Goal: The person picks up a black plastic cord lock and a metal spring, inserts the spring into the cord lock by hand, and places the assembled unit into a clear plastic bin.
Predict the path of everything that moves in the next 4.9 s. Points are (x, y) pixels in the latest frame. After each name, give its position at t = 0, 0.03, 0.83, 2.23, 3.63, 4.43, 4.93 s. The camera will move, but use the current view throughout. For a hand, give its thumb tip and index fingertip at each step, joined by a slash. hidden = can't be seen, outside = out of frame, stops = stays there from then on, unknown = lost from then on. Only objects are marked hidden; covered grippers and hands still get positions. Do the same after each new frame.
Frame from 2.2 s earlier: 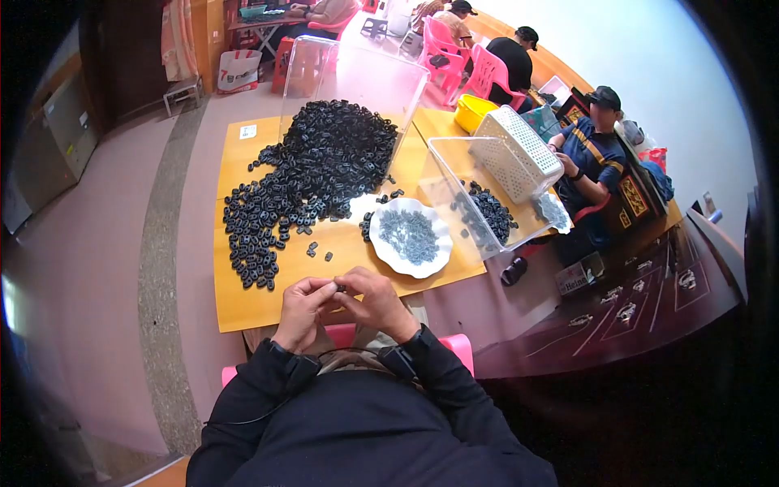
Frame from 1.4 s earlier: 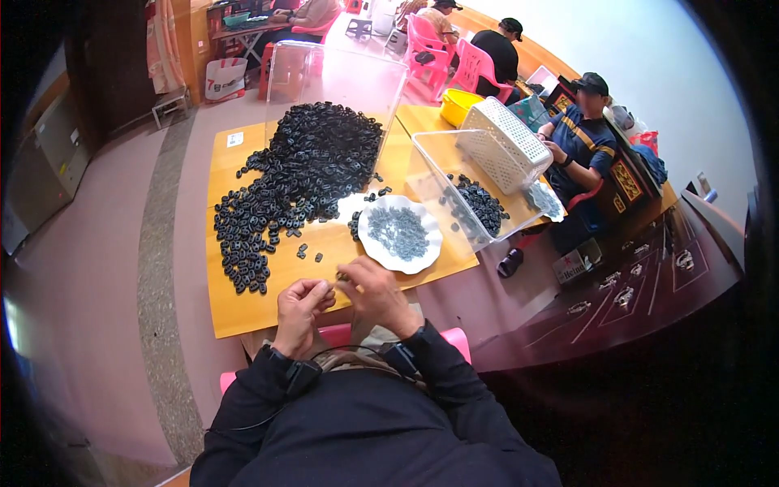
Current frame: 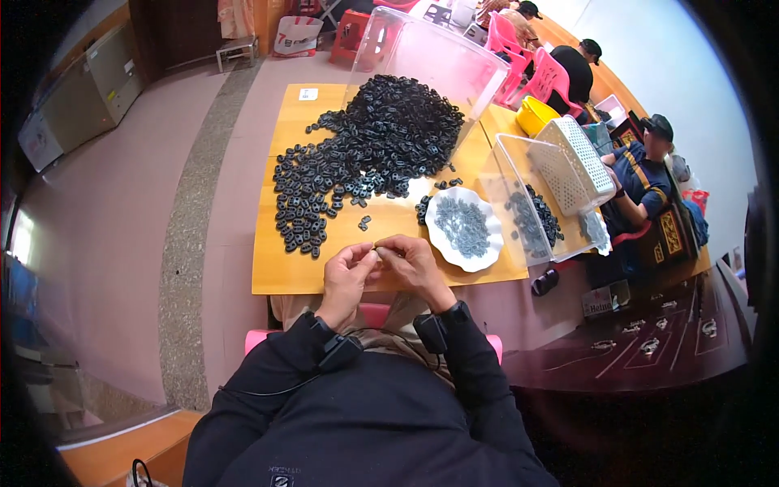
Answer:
small black plastic cord lock plunger: (375, 248) (378, 251) (386, 262) (386, 262) (388, 264) (398, 277) (405, 281)
small metal spring: hidden hidden hidden hidden hidden (428, 249) (405, 274)
left hand: (373, 253)/(373, 246) (374, 254)/(376, 248) (378, 260)/(381, 262) (380, 261)/(381, 258) (382, 262)/(383, 260) (394, 270)/(398, 267) (398, 276)/(407, 281)
right hand: (384, 248)/(381, 245) (384, 251)/(381, 247) (465, 244)/(468, 245) (458, 240)/(461, 240) (469, 232)/(468, 228) (432, 251)/(429, 248) (408, 275)/(403, 272)

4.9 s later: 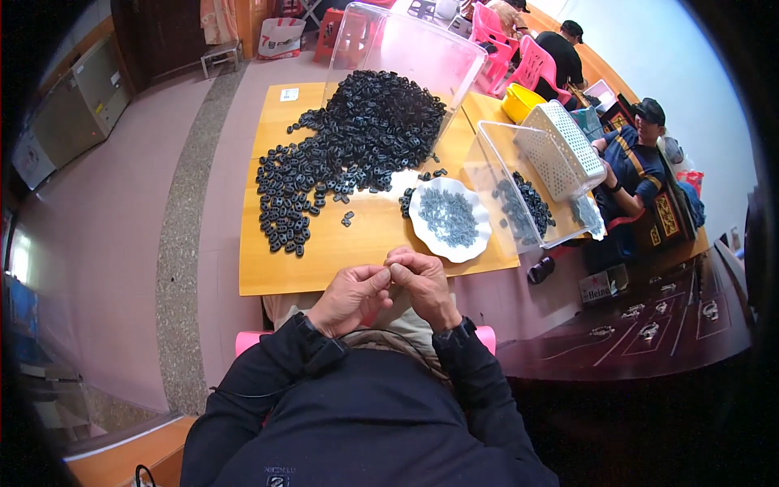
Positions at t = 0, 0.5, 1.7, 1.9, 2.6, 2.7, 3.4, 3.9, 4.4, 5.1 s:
left hand: (382, 270)/(392, 275) (382, 269)/(388, 275) (380, 270)/(387, 271) (376, 267)/(380, 262) (377, 267)/(381, 263) (378, 267)/(381, 264) (385, 272)/(392, 269) (385, 273)/(390, 277) (378, 267)/(383, 268) (379, 269)/(383, 271)

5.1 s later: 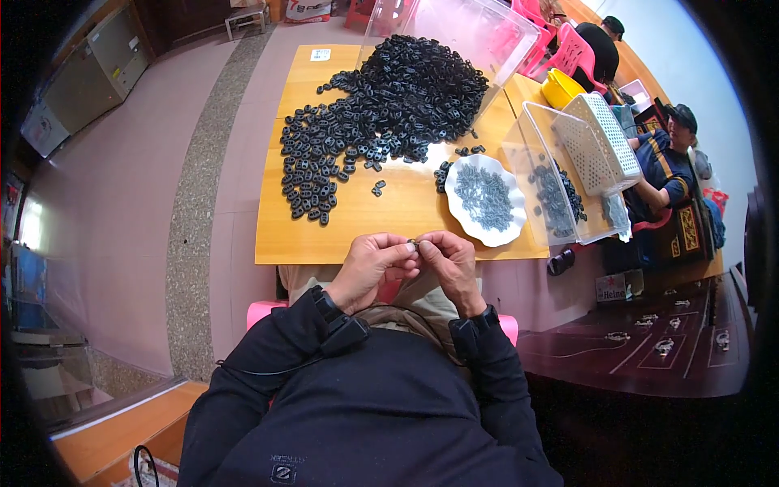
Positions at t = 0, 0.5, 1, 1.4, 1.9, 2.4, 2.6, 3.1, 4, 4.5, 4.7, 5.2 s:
black plastic cord lock body: hidden hidden hidden hidden hidden hidden hidden hidden (408, 157) (417, 189) (419, 211) (418, 219)
left hand: (409, 246)/(413, 248) (411, 247)/(416, 250) (415, 252)/(420, 257) (412, 247)/(417, 248) (411, 249)/(415, 254) (410, 244)/(415, 248) (407, 241)/(413, 248) (388, 225)/(396, 229) (386, 222)/(392, 227) (385, 222)/(391, 227) (386, 222)/(394, 225) (397, 227)/(406, 231)
right hand: (423, 243)/(418, 245) (424, 244)/(418, 245) (424, 248)/(421, 249) (428, 242)/(421, 244) (423, 246)/(417, 248) (422, 242)/(416, 243) (420, 243)/(415, 243) (417, 197)/(418, 199) (414, 155)/(417, 148) (420, 190)/(414, 181) (420, 218)/(417, 201) (417, 228)/(417, 211)

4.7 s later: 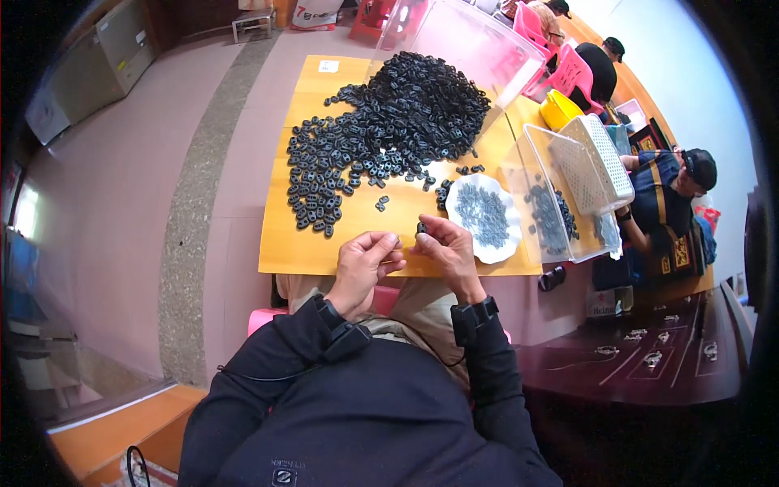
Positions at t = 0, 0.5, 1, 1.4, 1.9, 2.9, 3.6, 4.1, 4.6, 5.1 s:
black plastic cord lock body: (421, 228) (420, 236) (421, 238) (419, 238) (420, 244) stops
right hand: (422, 234)/(420, 218) (419, 244)/(419, 227) (419, 246)/(419, 231) (419, 248)/(420, 232) (419, 252)/(418, 236) stops

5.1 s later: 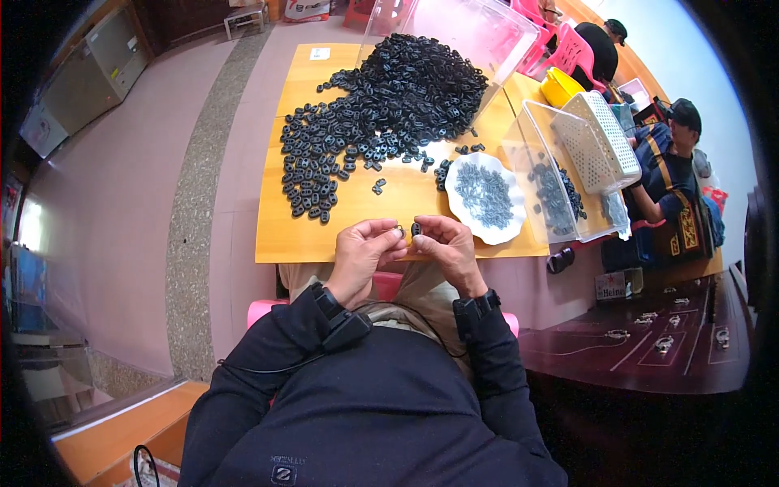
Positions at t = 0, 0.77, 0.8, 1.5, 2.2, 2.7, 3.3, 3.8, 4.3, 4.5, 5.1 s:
small black plastic cord lock plunger: (399, 228) (404, 232) (404, 232) (409, 233) (414, 239) (414, 234) hidden hidden hidden hidden hidden
left hand: (395, 230)/(397, 225) (400, 234)/(402, 228) (400, 234)/(402, 228) (403, 237)/(408, 231) (404, 240)/(408, 238) (405, 235)/(412, 234) (402, 239)/(409, 239) (399, 239)/(406, 239) (401, 236)/(407, 238) (405, 238)/(410, 240) (397, 233)/(399, 236)
right hand: (418, 237)/(414, 221) (416, 241)/(411, 224) (416, 241)/(411, 224) (416, 243)/(411, 226) (420, 249)/(415, 230) (417, 246)/(413, 226) (413, 249)/(412, 231) (415, 249)/(410, 233) (411, 247)/(408, 233) (417, 246)/(416, 234) (566, 205)/(570, 192)

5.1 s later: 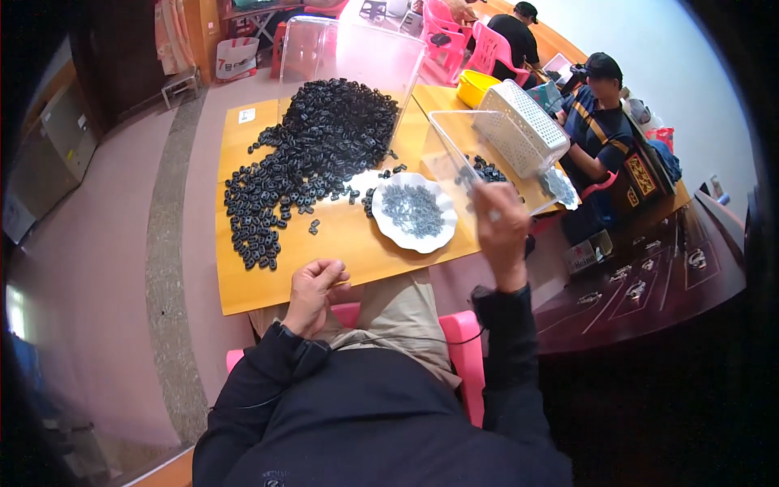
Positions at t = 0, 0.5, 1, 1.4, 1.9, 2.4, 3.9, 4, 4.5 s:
small black plastic cord lock piece: hidden hidden hidden hidden (310, 207) (318, 215) (322, 215) (324, 222) (338, 261)
left hand: (337, 263)/(340, 266) (336, 263)/(340, 265) (335, 264)/(339, 266) (341, 262)/(345, 267) (334, 257)/(340, 259) (330, 256)/(336, 257) (326, 255)/(324, 247) (323, 254)/(323, 247) (330, 258)/(336, 258)
right hand: (479, 195)/(479, 182) (521, 173)/(524, 166) (503, 166)/(504, 163) (361, 220)/(362, 213) (315, 210)/(317, 205) (323, 214)/(326, 211) (325, 215)/(327, 212) (327, 220)/(329, 218) (342, 259)/(339, 256)

